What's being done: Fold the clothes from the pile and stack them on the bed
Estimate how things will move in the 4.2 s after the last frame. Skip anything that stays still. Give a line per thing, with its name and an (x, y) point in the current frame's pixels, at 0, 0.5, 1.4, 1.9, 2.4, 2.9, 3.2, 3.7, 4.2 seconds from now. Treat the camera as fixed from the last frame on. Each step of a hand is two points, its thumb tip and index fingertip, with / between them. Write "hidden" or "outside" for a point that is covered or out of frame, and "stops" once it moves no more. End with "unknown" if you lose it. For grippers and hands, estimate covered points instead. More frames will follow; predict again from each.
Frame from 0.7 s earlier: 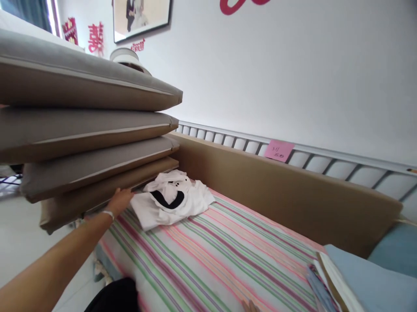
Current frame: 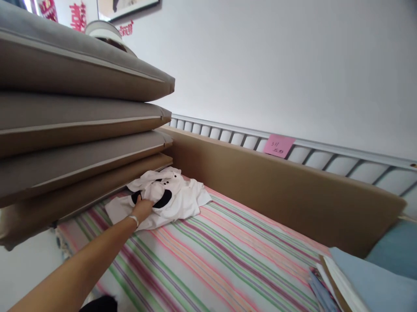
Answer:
white shirt with black collar: (158, 192) (158, 269) outside outside outside outside outside outside outside
left hand: (150, 205)/(152, 208) outside outside outside outside outside outside outside outside

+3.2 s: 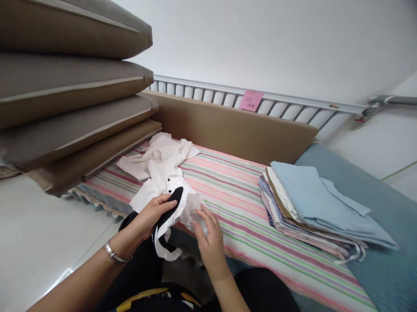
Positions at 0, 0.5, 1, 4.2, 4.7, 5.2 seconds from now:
white shirt with black collar: (169, 204) (165, 200) (181, 214) (204, 195) (202, 201) (203, 203)
left hand: (179, 202)/(183, 198) (188, 206)/(189, 205) (168, 217)/(168, 217) (161, 191)/(162, 194) (158, 206)/(159, 205) (155, 204)/(156, 204)
right hand: (196, 224)/(196, 210) (195, 214)/(189, 211) (229, 215)/(224, 213) (229, 221)/(227, 226) unknown

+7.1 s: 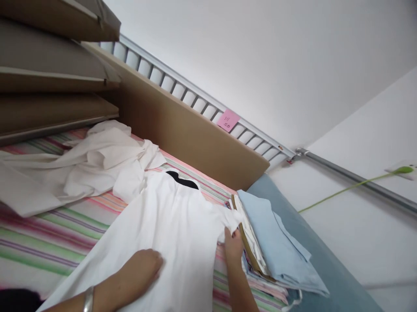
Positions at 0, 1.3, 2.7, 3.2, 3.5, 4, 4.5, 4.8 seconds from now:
white shirt with black collar: (166, 243) (163, 220) (155, 217) (153, 226) (150, 232) (150, 233) (148, 239) (152, 246)
left hand: (156, 271)/(157, 275) (143, 236)/(152, 222) (143, 247)/(147, 250) (132, 201)/(124, 212) (134, 193)/(128, 189) (117, 201)/(125, 180) (116, 202)/(124, 184) (116, 207)/(113, 193)

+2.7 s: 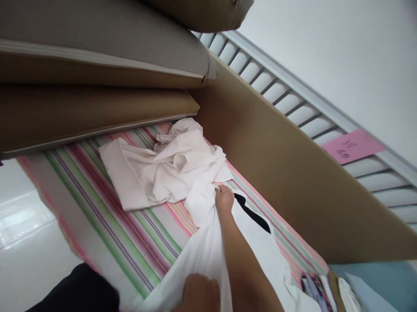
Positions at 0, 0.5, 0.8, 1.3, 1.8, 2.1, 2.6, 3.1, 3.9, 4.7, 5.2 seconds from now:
white shirt with black collar: (225, 256) (224, 271) (224, 284) (223, 284) (218, 289) (223, 305) outside outside outside (227, 311) outside
left hand: (208, 291)/(211, 299) (208, 227)/(194, 231) (208, 213)/(199, 201) (189, 215)/(199, 192) (188, 214)/(197, 195) (190, 224)/(187, 203) (156, 299)/(144, 306) outside outside outside outside
right hand: (218, 188)/(216, 187) (238, 227)/(239, 218) (232, 238)/(234, 228) (232, 238)/(235, 228) (218, 221)/(223, 212) (247, 301)/(242, 275) outside outside outside outside outside

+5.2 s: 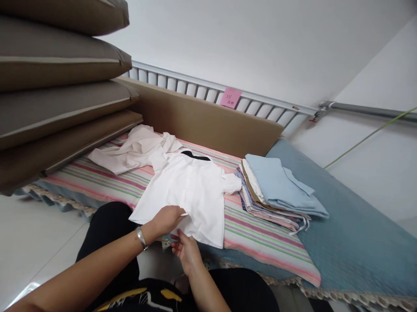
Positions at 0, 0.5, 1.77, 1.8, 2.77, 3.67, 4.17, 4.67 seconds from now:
left hand: (185, 216)/(182, 220) (177, 228)/(180, 225) (144, 214)/(140, 216) (143, 215)/(140, 215) (156, 215)/(155, 220) (182, 188)/(181, 179) (187, 177)/(186, 171) (183, 164)/(182, 160)
right hand: (178, 229)/(178, 234) (184, 246)/(184, 250) (209, 238)/(211, 241) (209, 238)/(211, 241) unknown

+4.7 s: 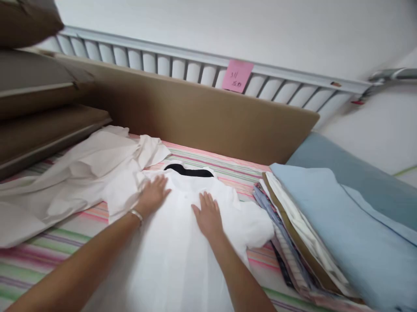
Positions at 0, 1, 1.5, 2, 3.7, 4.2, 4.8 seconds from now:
white shirt with black collar: (179, 238) (179, 238) (179, 238) (166, 248) (158, 237) (162, 229) (168, 277)
left hand: (169, 189)/(167, 179) (184, 282)/(191, 254) (251, 259)/(251, 234) unknown
right hand: (196, 205)/(202, 194) (277, 257)/(266, 244) unknown

